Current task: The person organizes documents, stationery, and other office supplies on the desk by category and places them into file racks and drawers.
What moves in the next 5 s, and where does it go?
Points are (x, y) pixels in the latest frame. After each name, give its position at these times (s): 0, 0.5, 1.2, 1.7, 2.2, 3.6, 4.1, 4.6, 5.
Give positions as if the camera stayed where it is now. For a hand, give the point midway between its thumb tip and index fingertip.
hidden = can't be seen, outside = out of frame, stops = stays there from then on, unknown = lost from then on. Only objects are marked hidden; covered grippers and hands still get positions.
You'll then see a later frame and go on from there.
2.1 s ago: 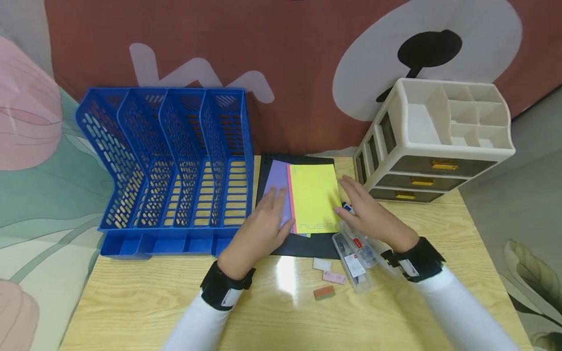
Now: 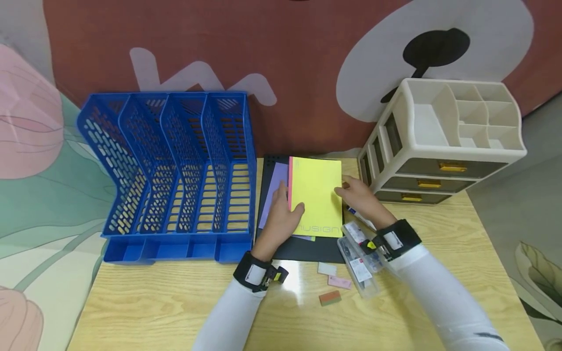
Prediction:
yellow notebook with pink spine: (315, 197) (312, 200) (305, 202) (294, 202) (283, 184) (200, 169) (204, 165) (214, 156) (222, 156)
left hand: (295, 191) (299, 194) (295, 201) (281, 209) (263, 200) (193, 186) (199, 183) (213, 176) (222, 175)
right hand: (340, 188) (338, 179) (329, 180) (319, 182) (322, 182) (348, 199) (358, 205) (366, 207) (367, 213)

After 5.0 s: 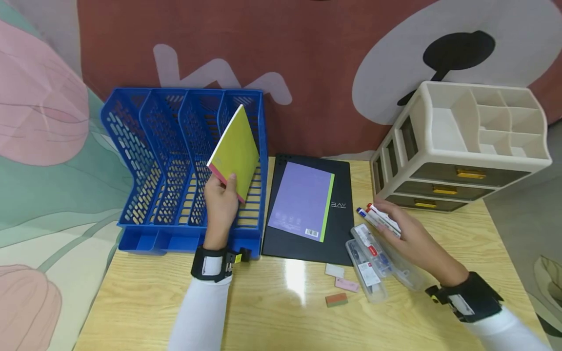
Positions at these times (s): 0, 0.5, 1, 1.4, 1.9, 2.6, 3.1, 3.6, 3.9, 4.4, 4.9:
yellow notebook with pink spine: (236, 153) (245, 153) (250, 155) (254, 155) stops
left hand: (235, 172) (246, 171) (253, 168) (260, 168) (261, 162) (259, 158) (258, 156) (251, 157) (251, 156) (261, 158) (259, 159)
right hand: (379, 216) (381, 224) (384, 224) (382, 224) (375, 223) (371, 218) (373, 212) (367, 209) (365, 210) (365, 209) (359, 204)

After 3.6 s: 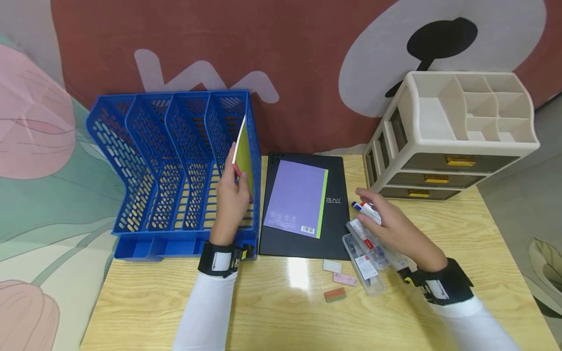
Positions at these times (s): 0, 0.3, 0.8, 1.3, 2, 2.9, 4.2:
left hand: (241, 157) (241, 157) (251, 159) (249, 159) (246, 170) (298, 199) (299, 216)
right hand: (360, 204) (358, 204) (358, 204) (352, 199) (342, 195) (336, 183) (330, 185)

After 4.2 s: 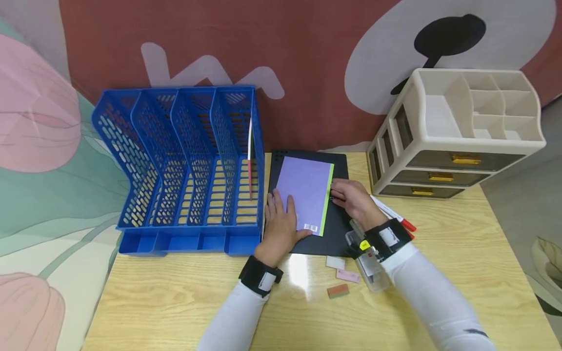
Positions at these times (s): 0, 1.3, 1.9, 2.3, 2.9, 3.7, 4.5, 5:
purple notebook with green spine: (302, 195) (313, 192) (305, 188) (307, 187) (310, 202) (300, 216) (274, 209) (228, 203)
left hand: (303, 213) (322, 212) (294, 202) (291, 207) (293, 206) (290, 217) (259, 212) (214, 210)
right hand: (334, 183) (337, 177) (341, 181) (330, 190) (338, 203) (332, 209) (344, 209) (357, 210)

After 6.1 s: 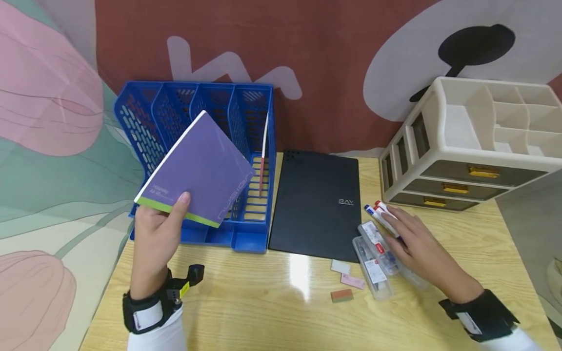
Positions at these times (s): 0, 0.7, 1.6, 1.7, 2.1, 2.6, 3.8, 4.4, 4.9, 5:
purple notebook with green spine: (198, 172) (223, 156) (241, 147) (244, 149) (250, 148) (254, 149) (262, 154) stops
left hand: (187, 182) (216, 167) (239, 157) (241, 157) (249, 152) (251, 148) (260, 154) (265, 169) (294, 185) (299, 188)

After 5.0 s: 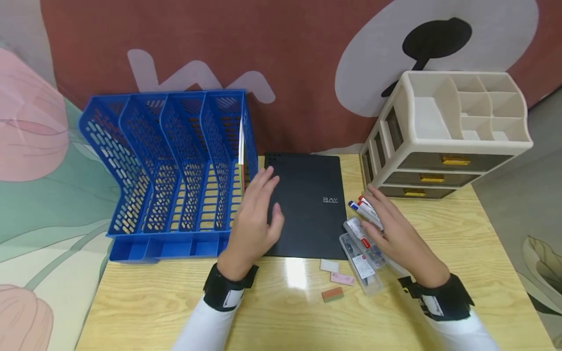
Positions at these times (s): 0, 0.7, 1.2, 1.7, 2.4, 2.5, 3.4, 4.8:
black folder: (302, 204) (302, 204) (302, 204) (302, 204) (302, 204) (303, 204) (309, 205) (307, 189)
left hand: (279, 192) (292, 201) (286, 203) (284, 203) (287, 205) (288, 204) (278, 194) (276, 186)
right hand: (364, 209) (321, 212) (320, 210) (331, 206) (346, 198) (349, 197) (354, 200) (339, 189)

